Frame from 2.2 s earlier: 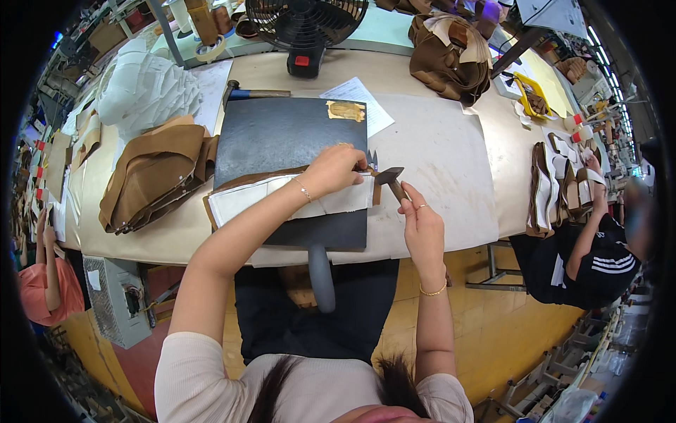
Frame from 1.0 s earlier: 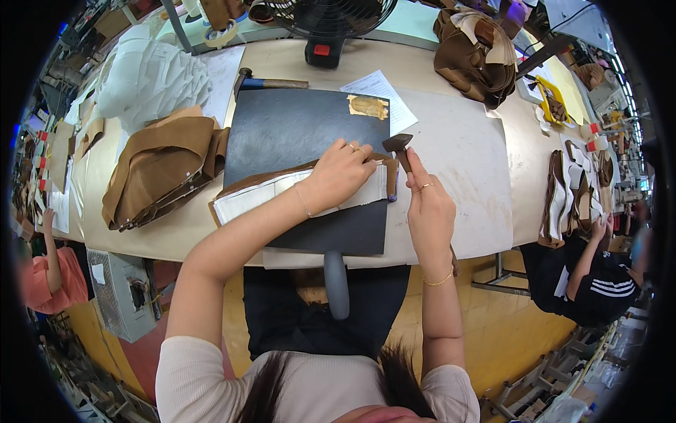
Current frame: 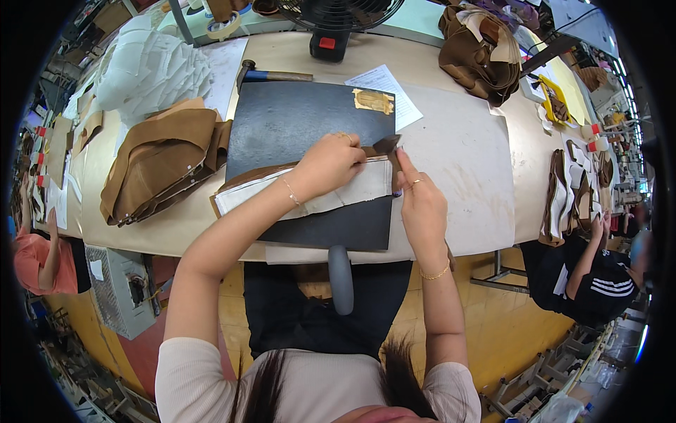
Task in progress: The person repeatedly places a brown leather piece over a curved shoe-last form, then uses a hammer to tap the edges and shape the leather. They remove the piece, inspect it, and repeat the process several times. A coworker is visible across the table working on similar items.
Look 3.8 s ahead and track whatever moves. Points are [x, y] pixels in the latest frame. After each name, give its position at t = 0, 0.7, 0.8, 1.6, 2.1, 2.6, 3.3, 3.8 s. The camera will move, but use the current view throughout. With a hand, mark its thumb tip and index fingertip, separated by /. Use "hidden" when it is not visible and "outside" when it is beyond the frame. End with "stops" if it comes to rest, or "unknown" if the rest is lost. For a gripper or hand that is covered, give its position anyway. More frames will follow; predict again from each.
wooden-handled hammer: [397, 164] [386, 176] [386, 174] [375, 170] [368, 167] [392, 169] [387, 171] [373, 177]
brown leather shoe upper with white lining: [304, 187] [309, 193] [309, 191] [309, 191] [308, 193] [326, 194] stops
left hand: [361, 167]/[361, 165] [354, 173]/[355, 166] [354, 172]/[355, 167] [338, 169]/[341, 166] [332, 176]/[335, 169] [363, 172]/[363, 162] [352, 177]/[353, 170] [343, 178]/[345, 173]
right hand: [401, 177]/[399, 151] [393, 183]/[389, 158] [391, 185]/[386, 161] [388, 183]/[377, 159] [377, 179]/[368, 154] [397, 181]/[393, 157] [389, 183]/[386, 157] [381, 191]/[374, 166]

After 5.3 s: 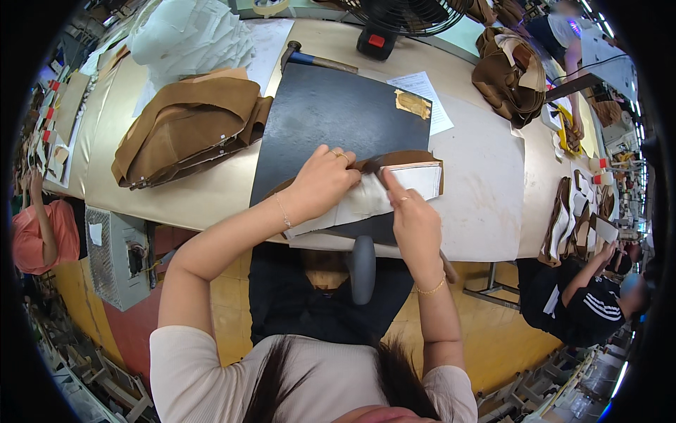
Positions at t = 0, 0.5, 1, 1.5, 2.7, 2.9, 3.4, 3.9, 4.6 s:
wooden-handled hammer: [384, 181] [384, 179] [380, 176] [367, 186] [346, 188] [348, 192] [383, 180] [377, 182] [364, 192]
brown leather shoe upper with white lining: [357, 194] [356, 193] [355, 193] [349, 197] [347, 197] [348, 197] [380, 183] stops
left hand: [351, 184]/[352, 181] [344, 184]/[343, 182] [338, 185]/[340, 182] [333, 190]/[332, 184] [314, 201]/[316, 191] [318, 197]/[319, 190] [348, 189]/[349, 180] [342, 191]/[344, 182] [327, 203]/[332, 192]
right hand: [401, 198]/[390, 166] [391, 192]/[386, 166] [385, 192]/[383, 161] [377, 200]/[370, 173] [358, 206]/[347, 174] [362, 204]/[352, 175] [391, 191]/[386, 167] [381, 197]/[375, 170] [371, 204]/[364, 177]

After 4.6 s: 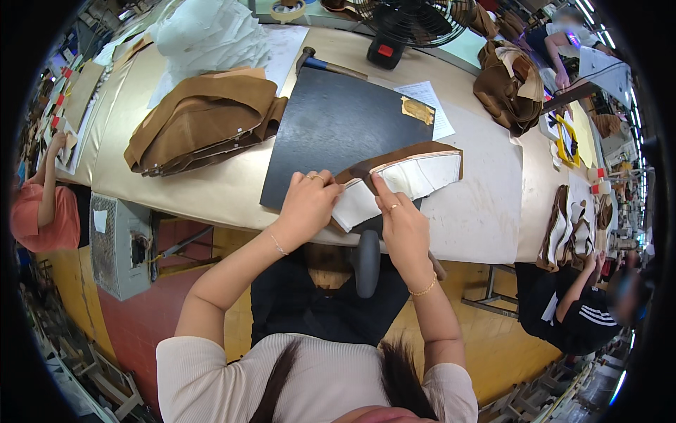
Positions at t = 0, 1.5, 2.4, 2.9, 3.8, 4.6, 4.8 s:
wooden-handled hammer: [373, 186] [363, 193] [356, 204] [493, 207] [483, 229] stops
white heel reinforcement piece: [100, 221] [100, 221] [100, 221] [102, 216] [100, 216] [396, 266] [452, 267]
left hand: [335, 199]/[340, 189] [327, 209]/[324, 203] [191, 206]/[187, 209] [101, 218]/[91, 219] [97, 213]/[92, 214] [346, 267]/[370, 219] [402, 279]/[426, 232]
right hand: [378, 200]/[373, 174] [369, 209]/[361, 182] [367, 210]/[360, 185] [486, 218]/[500, 201] [440, 213]/[445, 200] [384, 242]/[369, 217] [426, 247]/[423, 237]

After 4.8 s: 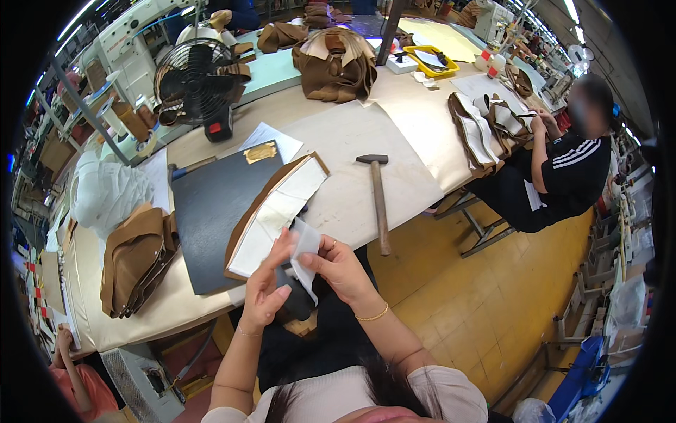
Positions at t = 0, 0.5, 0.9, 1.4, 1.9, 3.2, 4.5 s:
brown leather shoe upper with white lining: [275, 214] [275, 214] [230, 190] [238, 260] [230, 266] [241, 265] [237, 268]
white heel reinforcement piece: [304, 254] [388, 212] [388, 231] [253, 288] [219, 317] [228, 313] [203, 312]
left hand: [292, 288]/[288, 240] [276, 215]/[295, 211] [168, 202]/[179, 186] [239, 267]/[248, 256] [219, 301]/[255, 278] [271, 295]/[273, 283] [255, 293]/[255, 278]
right hand: [302, 251]/[300, 245] [385, 218]/[382, 202] [389, 217]/[376, 211] [289, 261]/[298, 245] [275, 287]/[276, 269] [282, 290]/[281, 274] [277, 280]/[284, 281]

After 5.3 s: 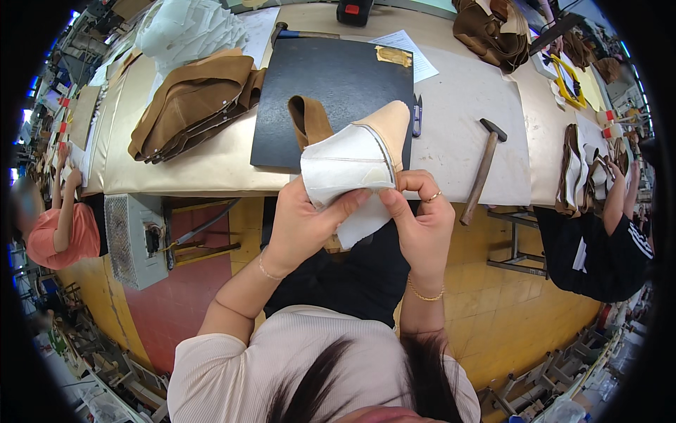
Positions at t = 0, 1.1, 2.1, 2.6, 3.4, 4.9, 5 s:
brown leather shoe upper with white lining: [349, 153] [388, 200] [353, 141] [359, 183] [360, 189] stops
white heel reinforcement piece: [351, 196] [377, 198] hidden hidden hidden hidden hidden
left hand: [364, 199]/[361, 174] [376, 204]/[367, 180] [321, 174]/[337, 139] [326, 221]/[345, 185] [336, 224]/[343, 186] [364, 225]/[347, 187] [365, 226]/[348, 187]
right hand: [378, 190]/[389, 191] [395, 173]/[420, 163] [416, 172]/[401, 153] [409, 217]/[390, 198] [391, 223]/[378, 204] [486, 147]/[503, 136] [488, 147]/[505, 139]

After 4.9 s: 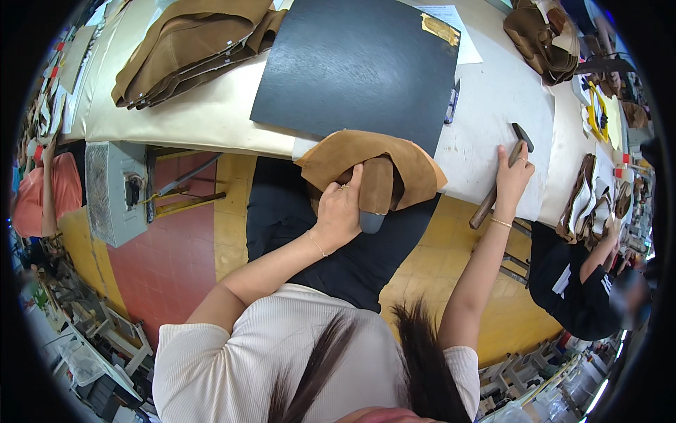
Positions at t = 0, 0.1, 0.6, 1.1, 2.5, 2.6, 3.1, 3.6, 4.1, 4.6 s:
wooden-handled hammer: [503, 174] [507, 176] [410, 232] [397, 227] [389, 233] [416, 246] [413, 225] [429, 262] [398, 221] [396, 229]
right hand: [508, 152]/[528, 146] [510, 151]/[527, 148] [402, 246]/[419, 218] [398, 245]/[420, 216] [380, 251]/[405, 217] [389, 249]/[422, 215] [396, 240]/[424, 204] [409, 257]/[436, 218] [407, 235]/[422, 198] [408, 241]/[417, 206]

